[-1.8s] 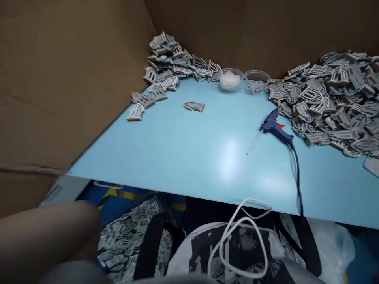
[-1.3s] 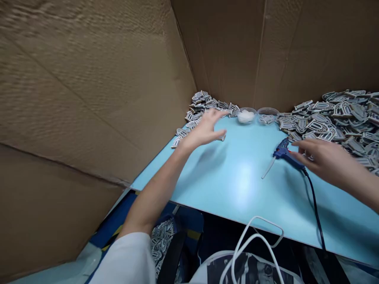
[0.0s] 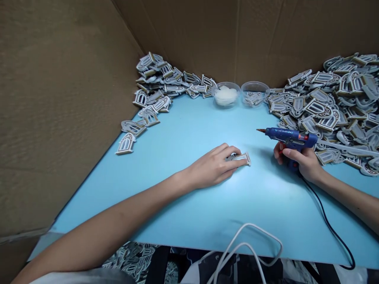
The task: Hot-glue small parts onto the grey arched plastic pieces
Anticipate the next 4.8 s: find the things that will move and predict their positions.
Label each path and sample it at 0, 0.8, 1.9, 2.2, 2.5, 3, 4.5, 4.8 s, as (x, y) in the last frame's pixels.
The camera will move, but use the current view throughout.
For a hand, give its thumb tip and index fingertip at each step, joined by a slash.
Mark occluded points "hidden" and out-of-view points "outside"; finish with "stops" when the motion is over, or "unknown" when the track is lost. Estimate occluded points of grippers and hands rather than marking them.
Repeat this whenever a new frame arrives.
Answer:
blue hot glue gun: (293, 140) (288, 151) (271, 165) (271, 164) (271, 165) (271, 163) (288, 149) (289, 152)
grey arched plastic piece: (240, 159) (238, 165) (239, 171) stops
left hand: (235, 167)/(249, 163) (238, 174)/(239, 160) (241, 180)/(242, 166) (241, 181)/(242, 165) (241, 181)/(242, 166) (241, 181)/(242, 165) (226, 175)/(247, 165) (235, 177)/(238, 169)
right hand: (279, 149)/(281, 153) (279, 158)/(275, 162) (260, 172)/(266, 179) (261, 170)/(270, 179) (260, 170)/(271, 178) (260, 170)/(271, 178) (285, 155)/(276, 165) (285, 159)/(276, 168)

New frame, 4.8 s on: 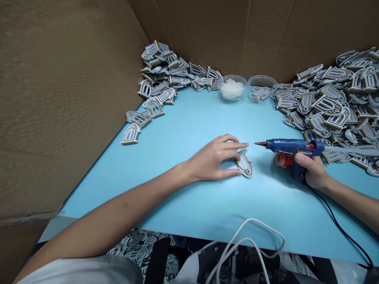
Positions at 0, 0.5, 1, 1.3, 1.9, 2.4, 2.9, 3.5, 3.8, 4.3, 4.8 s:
blue hot glue gun: (296, 148) (280, 158) (277, 159) (278, 160) (278, 159) (280, 158) (268, 149) (268, 149) (271, 146) (284, 135) (262, 147)
grey arched plastic piece: (243, 164) (246, 164) (248, 164) (248, 164) (248, 164) (249, 163) (249, 159) (261, 174) (253, 156) (244, 142) (243, 140)
left hand: (239, 171)/(243, 163) (240, 165)/(247, 152) (242, 165)/(247, 151) (241, 165)/(247, 150) (241, 165)/(247, 150) (241, 166)/(248, 147) (241, 163)/(247, 149) (248, 182)/(245, 164) (241, 165)/(233, 147) (235, 151)/(228, 136) (237, 147)/(229, 135)
right hand: (292, 154)/(282, 163) (271, 164)/(272, 173) (266, 165)/(274, 175) (266, 164)/(275, 175) (267, 164)/(276, 175) (272, 163)/(269, 168) (277, 158)/(280, 149) (280, 159)/(277, 149) (277, 154)/(277, 142) (302, 140)/(289, 137) (276, 157)/(272, 141)

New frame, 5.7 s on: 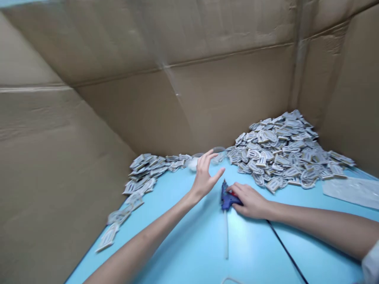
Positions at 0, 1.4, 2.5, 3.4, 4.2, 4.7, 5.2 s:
blue hot glue gun: (227, 199) (237, 187) (237, 187) (237, 187) (237, 187) (237, 187) (238, 173)
grey arched plastic piece: hidden (172, 202) (194, 197) (202, 207) (206, 209) stops
thin translucent white insert: hidden (194, 157) (202, 202) (205, 207) (209, 209) stops
left hand: (222, 167)/(218, 155) (173, 211)/(174, 209) (197, 205)/(197, 205) (209, 222)/(206, 194) (206, 215)/(206, 197) (203, 213)/(209, 210) (204, 214)/(209, 210)
right hand: (235, 206)/(226, 195) (189, 157)/(193, 156) (204, 208)/(208, 211) (208, 205)/(204, 207) (209, 207)/(206, 207) (237, 193)/(239, 189) (227, 185)/(231, 188)

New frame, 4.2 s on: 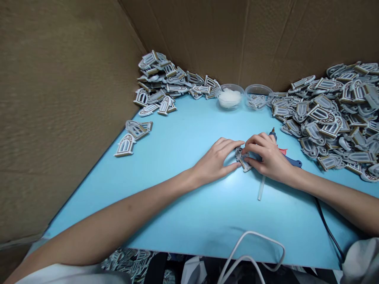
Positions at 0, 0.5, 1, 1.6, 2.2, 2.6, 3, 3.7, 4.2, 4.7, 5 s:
blue hot glue gun: (274, 144) (274, 144) (290, 134) (273, 155) (272, 156) (273, 156) (273, 156) (272, 156) (289, 142) (288, 145) (274, 155)
left hand: (240, 164)/(245, 145) (237, 161)/(244, 160) (239, 162)/(244, 160) (243, 167)/(244, 155) (244, 168)/(245, 156) (244, 168)/(245, 156) (244, 169)/(245, 156) (244, 169)/(245, 156) (240, 165)/(250, 159) (232, 166)/(245, 154) (242, 169)/(243, 156)
right hand: (244, 157)/(242, 156) (283, 156)/(284, 152) (281, 143)/(280, 148) (267, 161)/(268, 171) (264, 161)/(268, 172) (264, 161)/(271, 173) (264, 161)/(272, 173) (264, 161)/(273, 173) (290, 145)/(278, 154) (285, 149)/(276, 158) (268, 161)/(269, 171)

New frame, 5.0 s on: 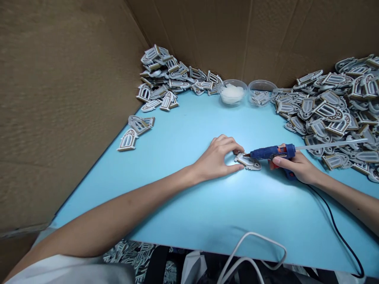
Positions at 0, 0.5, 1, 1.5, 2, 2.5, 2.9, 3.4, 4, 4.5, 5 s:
blue hot glue gun: (277, 153) (275, 153) (276, 154) (276, 154) (276, 154) (292, 139) (275, 144) (254, 148) (254, 146) (261, 151) (267, 148)
grey arched plastic piece: (248, 161) (249, 161) (249, 161) (249, 161) (249, 161) (250, 161) (248, 160) (238, 107) hidden hidden hidden
thin translucent white insert: (246, 160) (248, 160) (248, 160) (248, 161) (248, 161) (248, 160) (246, 160) (236, 109) hidden hidden hidden
left hand: (243, 166)/(244, 153) (244, 164)/(244, 153) (245, 164)/(244, 154) (246, 164)/(243, 154) (245, 165)/(244, 154) (245, 166)/(241, 154) (243, 164)/(238, 154) (242, 106)/(235, 114) (296, 62)/(265, 62) (181, 115)/(168, 105) (172, 112)/(170, 101)
right hand: (270, 158)/(270, 169) (268, 159)/(269, 171) (267, 159)/(273, 172) (266, 159)/(276, 172) (267, 159)/(275, 173) (282, 144)/(282, 152) (272, 153)/(279, 150) (267, 159)/(269, 150) (267, 160)/(269, 150) (271, 159)/(269, 153) (272, 153)/(271, 150)

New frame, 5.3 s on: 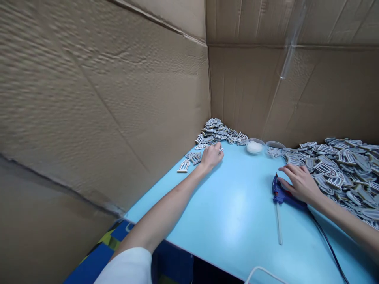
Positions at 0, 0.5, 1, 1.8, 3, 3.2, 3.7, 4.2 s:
grey arched plastic piece: (220, 149) (239, 173) (243, 177) (249, 183) (252, 186) stops
thin translucent white insert: hidden hidden (253, 140) (260, 138) (253, 184) stops
left hand: (220, 153)/(221, 149) (234, 163)/(236, 164) (243, 186)/(241, 177) (247, 194)/(245, 182) (252, 196)/(246, 183) (252, 196)/(246, 183) (252, 196)/(247, 183) (237, 168)/(240, 170)
right hand: (277, 176)/(276, 172) (252, 146)/(253, 143) (253, 138)/(255, 138) (257, 137)/(261, 139) (255, 185)/(253, 183) (254, 185)/(251, 183) (255, 183)/(252, 178) (281, 202)/(285, 197)

